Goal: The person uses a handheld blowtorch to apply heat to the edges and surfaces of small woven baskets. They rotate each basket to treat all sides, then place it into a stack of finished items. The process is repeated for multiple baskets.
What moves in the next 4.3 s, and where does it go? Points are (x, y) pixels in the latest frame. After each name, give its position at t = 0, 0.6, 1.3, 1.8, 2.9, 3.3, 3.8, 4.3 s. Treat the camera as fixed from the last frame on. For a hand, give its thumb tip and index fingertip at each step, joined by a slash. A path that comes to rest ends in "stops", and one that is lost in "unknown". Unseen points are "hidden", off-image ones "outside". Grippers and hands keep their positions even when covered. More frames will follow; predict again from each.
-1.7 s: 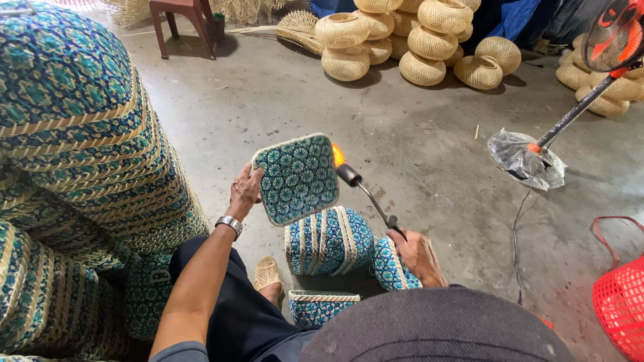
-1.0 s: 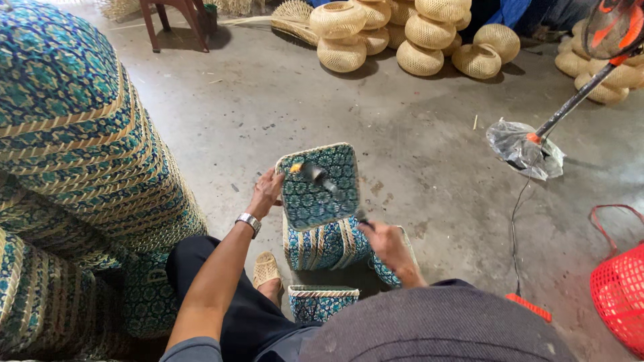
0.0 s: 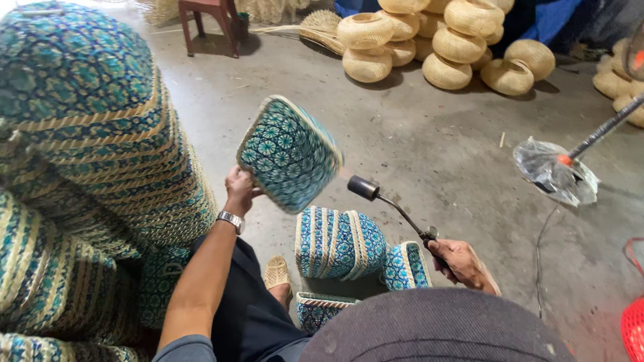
handheld gas blowtorch: (395, 207) (415, 180) (395, 182) (391, 181) (391, 182) (381, 185) (389, 192) (414, 207)
small blue woven basket: (289, 154) (203, 165) (172, 272) (180, 272) (161, 271) (160, 270) (150, 276) (150, 276)
left hand: (250, 167)/(254, 166) (195, 222)/(193, 217) (136, 327)/(110, 311) (242, 277)/(227, 252) (140, 265)/(145, 252) (184, 272)/(138, 251) (186, 248)/(145, 230) (325, 299)/(321, 285)
right hand: (432, 240)/(433, 258) (428, 215)/(425, 225) (411, 213)/(411, 219) (408, 217)/(408, 222) (409, 220)/(410, 228) (397, 221)/(401, 233) (402, 223)/(401, 234) (417, 239)/(414, 253)

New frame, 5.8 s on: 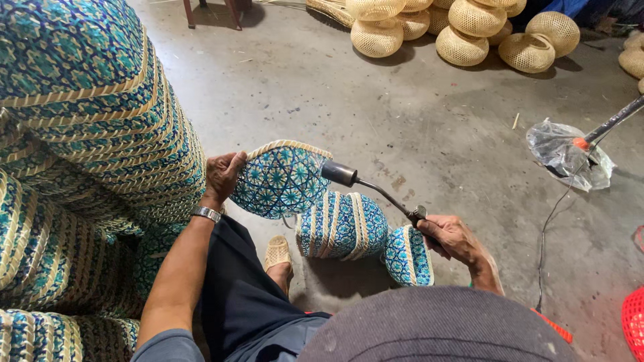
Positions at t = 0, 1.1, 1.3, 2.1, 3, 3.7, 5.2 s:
handheld gas blowtorch: (380, 192) (388, 196) (390, 196) (375, 202) (381, 181) (371, 167) (360, 202)
small blue woven basket: (280, 180) (272, 157) (273, 146) (271, 144) (282, 172) (293, 168) (284, 143)
left hand: (243, 152)/(244, 165) (226, 158)/(242, 150) (230, 157)/(250, 148) (230, 155)/(242, 159) (254, 149)/(251, 156) (266, 165)/(273, 165) (254, 158)/(260, 154)
right hand: (420, 219)/(425, 239) (426, 227)/(429, 247) (425, 229)/(425, 243) (414, 233)/(418, 251) (413, 216)/(419, 236) (406, 201)/(414, 222) (395, 228)/(399, 243)

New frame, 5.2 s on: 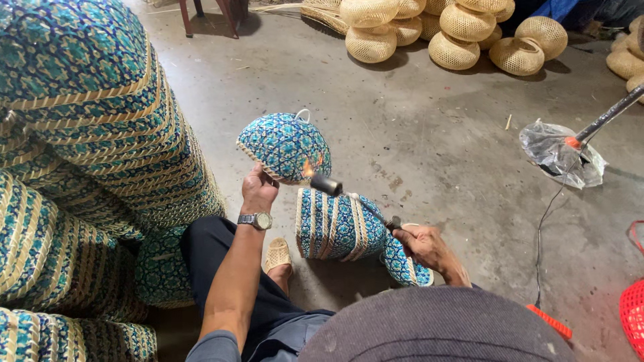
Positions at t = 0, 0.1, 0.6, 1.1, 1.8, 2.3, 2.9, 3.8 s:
handheld gas blowtorch: (362, 204) (376, 203) (383, 196) (389, 180) (387, 179) (393, 168) (386, 145) (414, 175)
small blue woven basket: (286, 148) (286, 148) (295, 149) (301, 166) (282, 122) (297, 136) (316, 153) (339, 185)
left hand: (257, 164)/(263, 159) (256, 164)/(264, 157) (254, 153)/(265, 150) (281, 163)/(283, 160) (282, 177)/(284, 175) (289, 190)/(287, 190) (306, 200)/(302, 201) (351, 237)/(356, 223)
right hand: (397, 229)/(402, 244) (400, 227)/(405, 242) (418, 228)/(420, 246) (428, 214)/(433, 236) (418, 212)/(418, 216) (420, 195)/(426, 204) (410, 169)/(412, 171) (384, 208)/(387, 220)

